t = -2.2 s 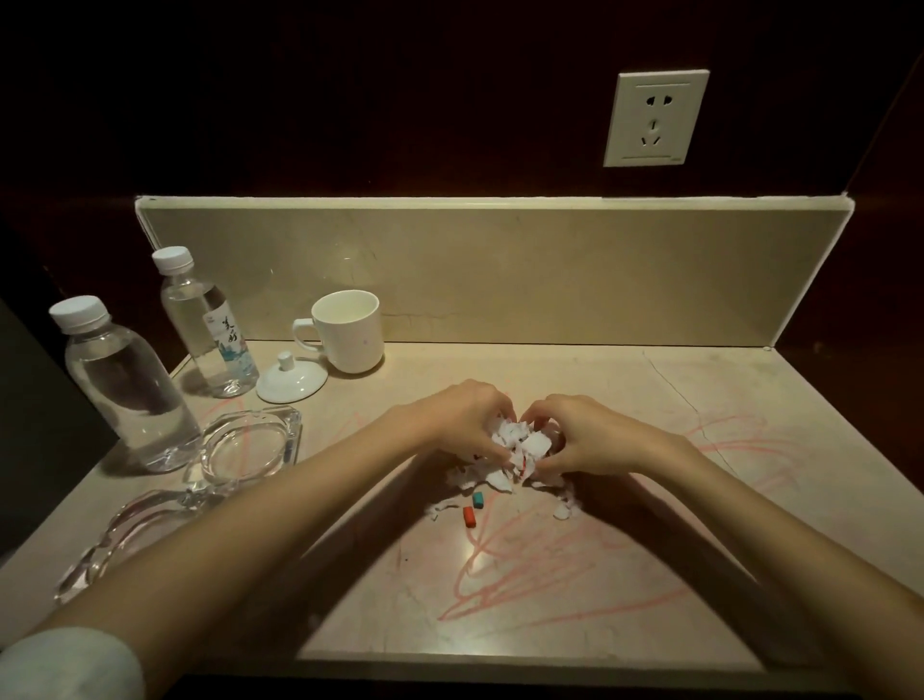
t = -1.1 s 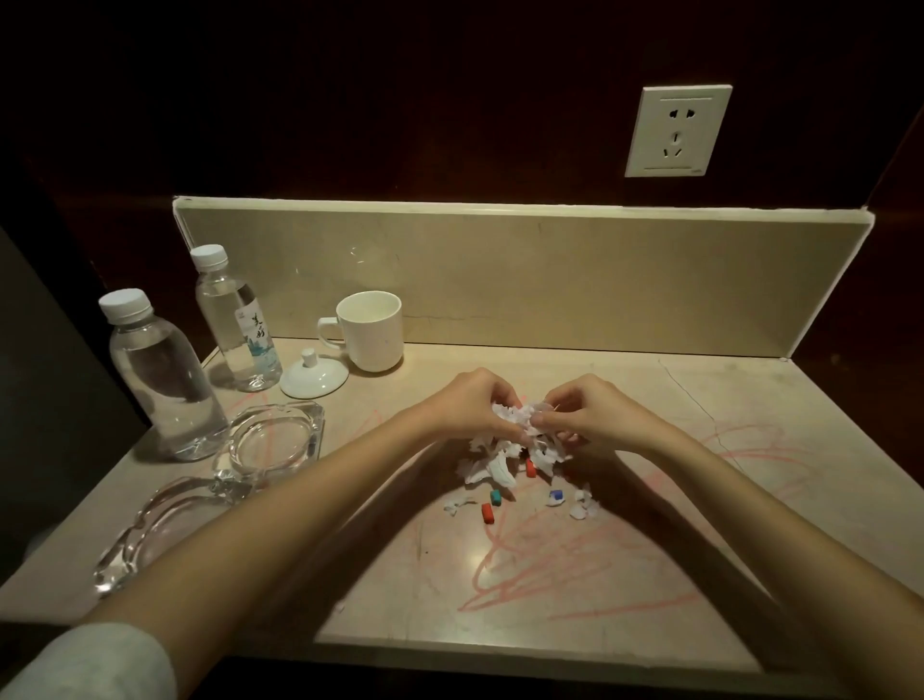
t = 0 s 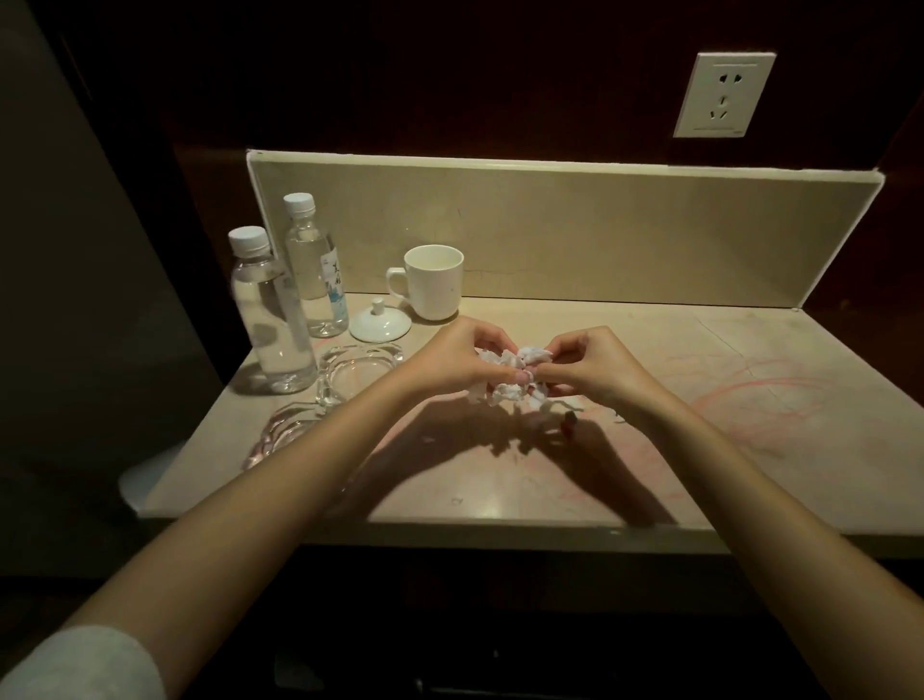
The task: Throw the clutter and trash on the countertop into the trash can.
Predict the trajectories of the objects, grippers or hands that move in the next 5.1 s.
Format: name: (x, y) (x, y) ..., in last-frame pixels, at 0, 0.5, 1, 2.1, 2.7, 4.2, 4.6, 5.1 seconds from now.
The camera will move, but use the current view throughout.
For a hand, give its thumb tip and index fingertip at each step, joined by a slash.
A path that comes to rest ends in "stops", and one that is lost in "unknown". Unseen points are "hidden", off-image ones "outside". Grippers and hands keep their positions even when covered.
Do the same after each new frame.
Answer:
wad of torn white paper scraps: (514, 377) (270, 683) outside outside outside hidden hidden hidden
left hand: (526, 379)/(517, 366) (325, 639)/(320, 606) outside outside outside (314, 664)/(347, 571) (527, 514)/(522, 459) (563, 440)/(554, 405)
right hand: (530, 375)/(535, 374) (337, 620)/(341, 626) outside outside outside (345, 685)/(357, 568) (567, 526)/(551, 452) (620, 452)/(606, 404)

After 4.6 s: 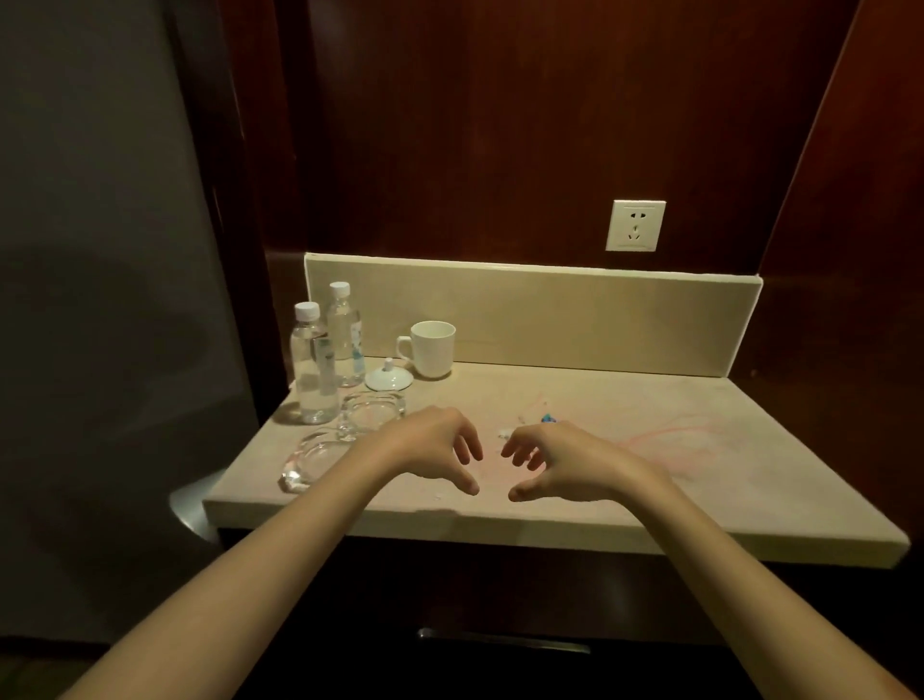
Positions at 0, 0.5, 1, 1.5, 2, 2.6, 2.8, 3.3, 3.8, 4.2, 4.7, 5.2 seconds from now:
small bunch of paper scraps mixed with colored bits: (507, 433) (507, 433) (507, 433) (507, 433) (530, 434) (548, 443) (536, 443) stops
left hand: (480, 487)/(482, 457) (516, 454)/(513, 432) (522, 436)/(523, 414) (511, 428)/(507, 406) (533, 446)/(518, 423) (537, 444)/(537, 410) (511, 440)/(512, 408) (418, 456)/(408, 449) (468, 430)/(471, 448) (450, 417)/(453, 434) (435, 474)/(443, 494) (509, 417)/(513, 427)
right hand: (504, 491)/(500, 449) (554, 459)/(549, 430) (580, 434)/(579, 418) (547, 406)/(545, 390) (550, 426)/(539, 405) (644, 449)/(644, 454) (614, 448)/(615, 457) (559, 429)/(564, 432) (573, 428)/(582, 431) (577, 417)/(585, 420) (530, 411)/(537, 416) (587, 418)/(584, 421)

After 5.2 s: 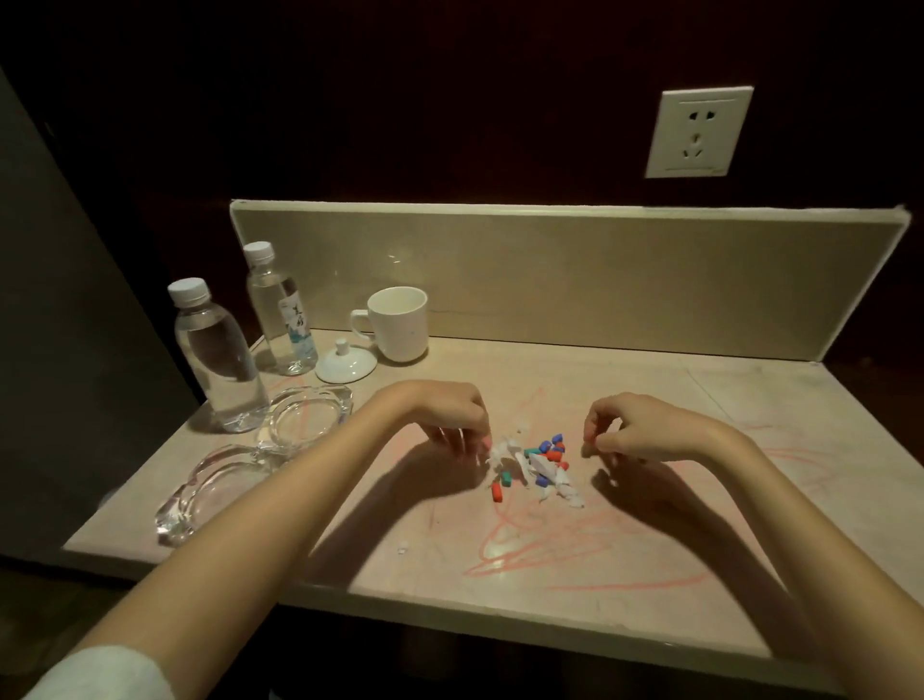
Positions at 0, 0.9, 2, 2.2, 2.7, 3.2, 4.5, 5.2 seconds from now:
small bunch of paper scraps mixed with colored bits: (528, 466) (528, 466) (513, 457) (508, 449) (480, 439) (415, 524) outside outside
left hand: (480, 437)/(485, 452) (493, 477)/(500, 423) (529, 463)/(528, 448) (518, 451)/(522, 438) (489, 442)/(499, 430) (426, 535)/(444, 514) outside outside
right hand: (594, 440)/(590, 444) (572, 487)/(559, 429) (516, 460)/(520, 451) (517, 450)/(516, 442) (490, 446)/(493, 437) (431, 537)/(434, 521) outside outside

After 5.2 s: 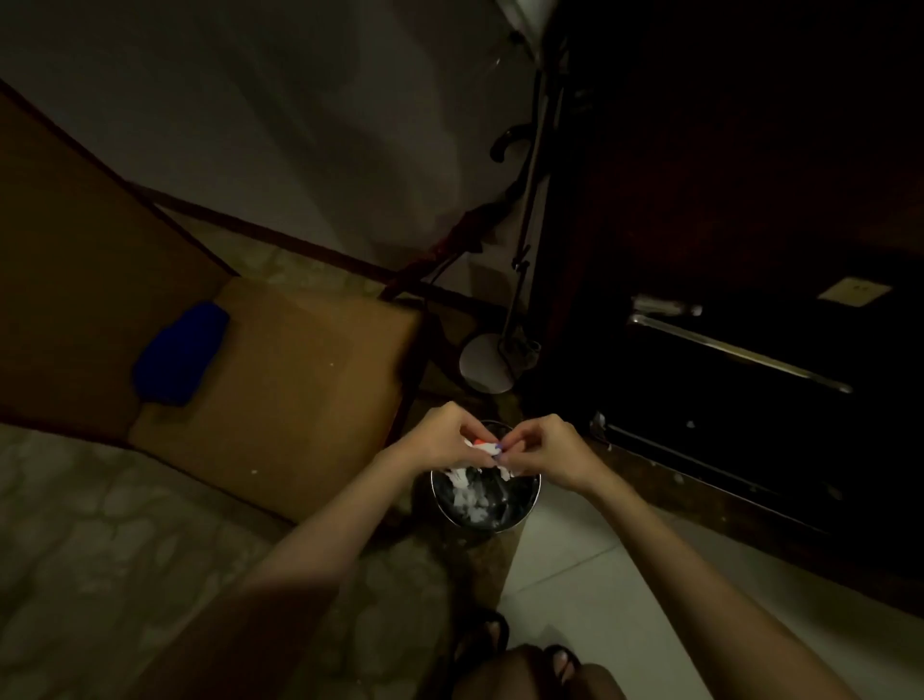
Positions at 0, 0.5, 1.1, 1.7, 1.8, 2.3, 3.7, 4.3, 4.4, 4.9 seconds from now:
small bunch of paper scraps mixed with colored bits: (484, 456) (477, 498) (477, 498) hidden hidden hidden hidden hidden hidden hidden
left hand: (496, 461)/(496, 441) (483, 481)/(481, 444) (505, 369)/(517, 322) unknown
right hand: (497, 460)/(498, 453) (502, 473)/(501, 450) (539, 345)/(534, 305) unknown

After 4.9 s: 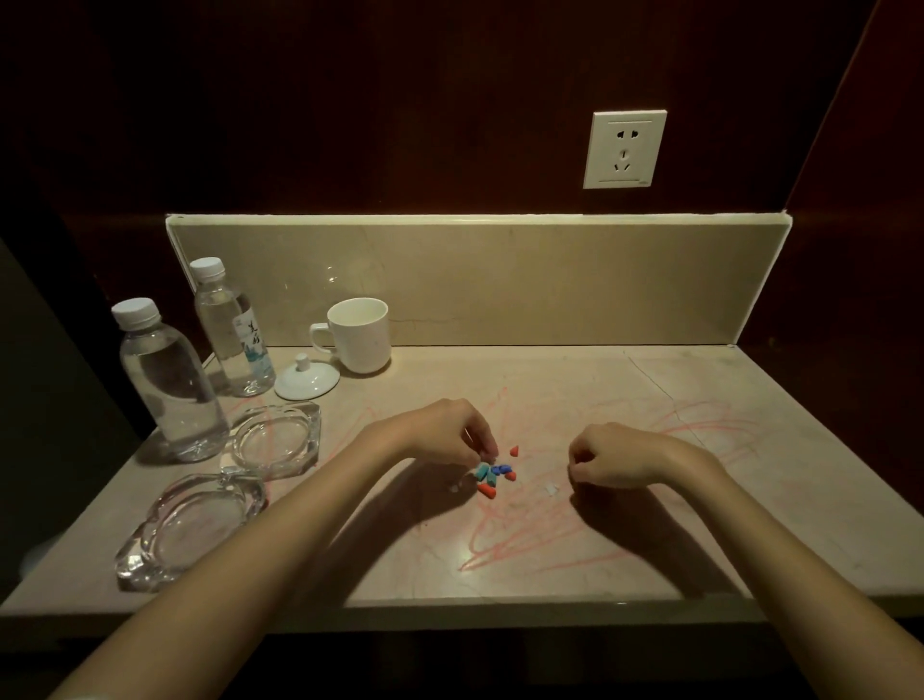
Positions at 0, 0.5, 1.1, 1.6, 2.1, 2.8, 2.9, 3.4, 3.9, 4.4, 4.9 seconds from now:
bunch of colored crayon pieces: (494, 476) (494, 476) (494, 466) (483, 470) (483, 468) (487, 462) (488, 463) (478, 464) (474, 462) (486, 459) (491, 464)
left hand: (475, 454)/(491, 452) (465, 490)/(469, 449) (490, 477)/(485, 457) (471, 485)/(481, 460) (472, 479)/(473, 461) (478, 469)/(476, 454) (478, 467)/(477, 453) (462, 464)/(464, 454) (467, 474)/(473, 457) (488, 461)/(489, 455) (498, 474)/(500, 468)
right hand: (567, 466)/(566, 475) (511, 436)/(506, 451) (490, 487)/(487, 459) (471, 487)/(483, 453) (470, 486)/(475, 460) (478, 472)/(478, 457) (477, 475)/(478, 458) (471, 473)/(474, 460) (489, 460)/(488, 460) (522, 451)/(522, 455) (522, 447)/(521, 449)

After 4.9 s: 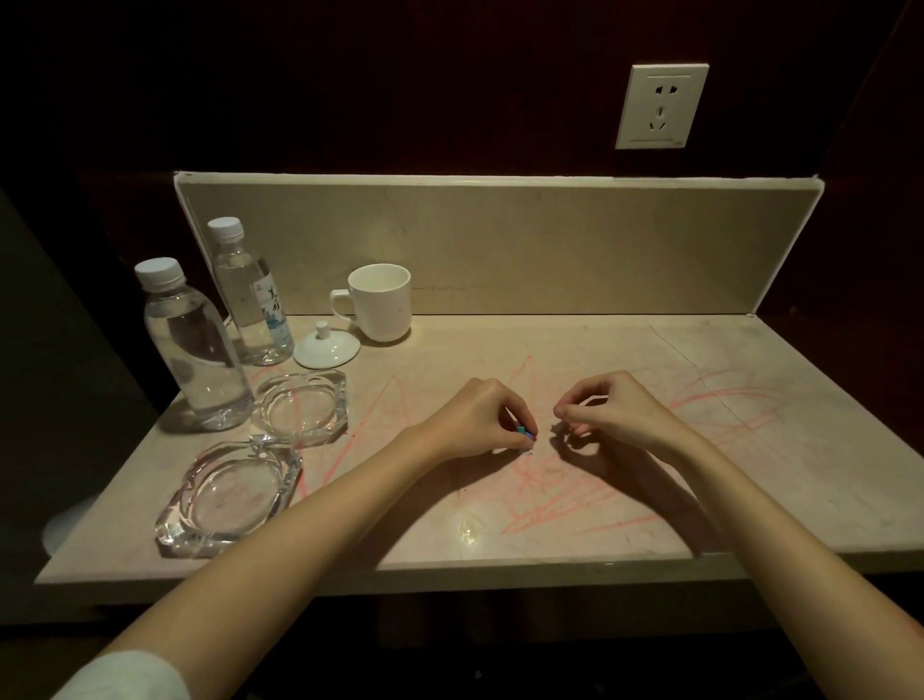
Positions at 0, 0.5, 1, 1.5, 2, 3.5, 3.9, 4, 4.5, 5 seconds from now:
bunch of colored crayon pieces: (524, 430) (523, 434) (533, 432) (472, 404) (409, 441) outside hidden hidden hidden hidden
left hand: (532, 440)/(534, 434) (522, 441)/(527, 424) (534, 435)/(538, 435) (469, 410)/(475, 409) (405, 449)/(411, 446) outside outside outside outside outside
right hand: (558, 412)/(557, 415) (563, 422)/(562, 424) (569, 419)/(567, 420) (510, 412)/(512, 416) (430, 443)/(435, 448) outside outside outside outside outside

